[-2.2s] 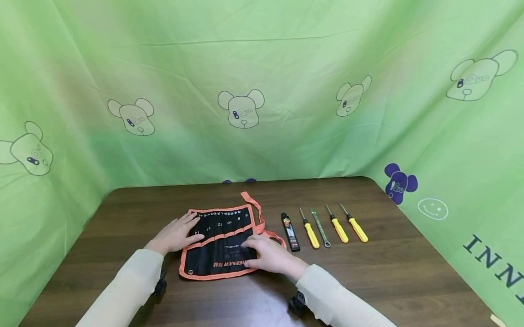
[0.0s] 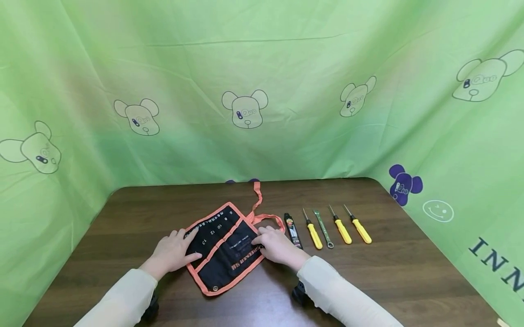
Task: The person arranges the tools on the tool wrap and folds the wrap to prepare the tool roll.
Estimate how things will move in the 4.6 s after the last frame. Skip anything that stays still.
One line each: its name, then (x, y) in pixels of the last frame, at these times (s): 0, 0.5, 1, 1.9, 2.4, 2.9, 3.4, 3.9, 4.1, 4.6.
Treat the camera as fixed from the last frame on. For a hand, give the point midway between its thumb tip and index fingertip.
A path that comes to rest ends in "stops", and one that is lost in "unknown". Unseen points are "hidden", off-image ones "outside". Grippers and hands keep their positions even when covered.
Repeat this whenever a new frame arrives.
right hand: (270, 247) (272, 243) (269, 241) (270, 245) (270, 241) (270, 241) (277, 233) (291, 226) (296, 226) (302, 227)

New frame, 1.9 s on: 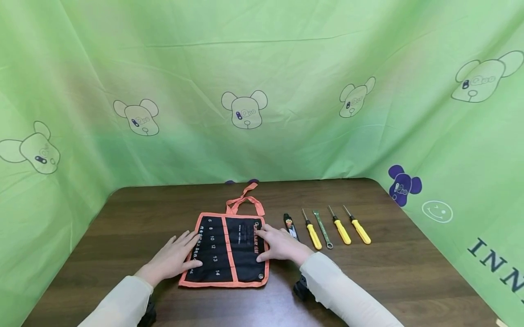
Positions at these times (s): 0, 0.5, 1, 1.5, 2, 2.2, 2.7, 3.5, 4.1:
right hand: (269, 246) (269, 242) (269, 242) (277, 233) (290, 227) (295, 226) (302, 227) (302, 232) (306, 235)

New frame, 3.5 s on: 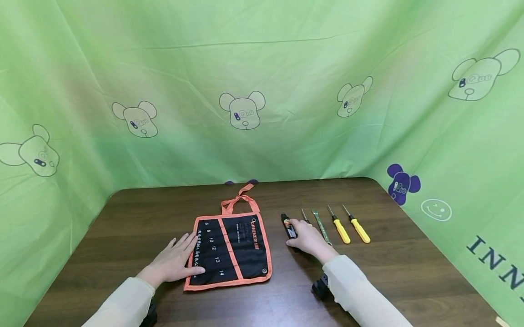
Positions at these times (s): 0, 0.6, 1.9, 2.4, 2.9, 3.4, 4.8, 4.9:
black voltage tester pen: (291, 230) (287, 231) (266, 244) (263, 254) (261, 263) (256, 267) (244, 270) (245, 270)
right hand: (301, 231) (306, 235) (286, 248) (284, 256) (283, 263) (278, 266) (254, 269) (254, 269)

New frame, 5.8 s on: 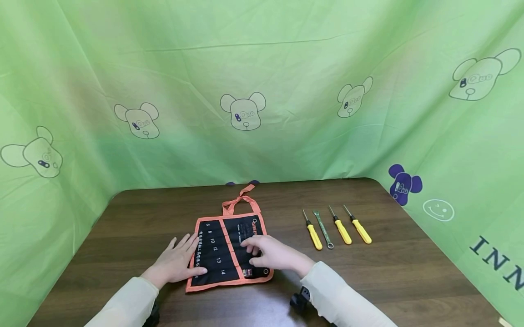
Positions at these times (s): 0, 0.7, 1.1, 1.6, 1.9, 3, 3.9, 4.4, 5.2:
yellow-handled screwdriver: (311, 230) (311, 230) (311, 230) (311, 230) (311, 230) (312, 231) (309, 229) (300, 224) (274, 231)
right hand: (260, 253) (283, 219) (298, 211) (316, 211) (321, 216) (325, 232) (323, 230) (315, 225) (294, 231)

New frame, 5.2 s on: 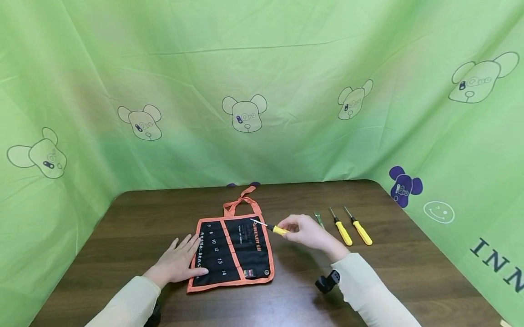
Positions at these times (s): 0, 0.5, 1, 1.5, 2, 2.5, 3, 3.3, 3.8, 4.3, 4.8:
yellow-handled screwdriver: (275, 229) (266, 243) (262, 255) (262, 256) (251, 257) (247, 256) (245, 257) (242, 258) stops
right hand: (295, 232) (284, 246) (281, 255) (280, 256) (272, 257) (266, 256) (264, 256) (260, 257) (256, 257) (251, 257) (251, 257)

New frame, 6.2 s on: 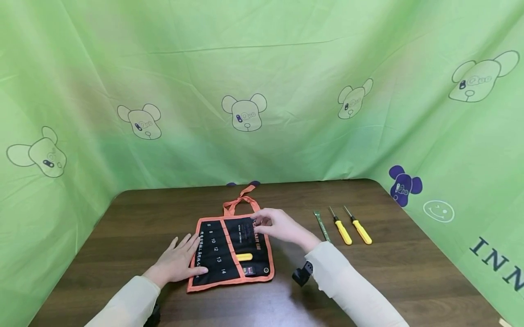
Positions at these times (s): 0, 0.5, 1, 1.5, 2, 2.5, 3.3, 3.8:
right hand: (266, 223) (287, 209) (308, 205) (321, 211) (329, 220) (332, 225) (335, 231) (335, 232)

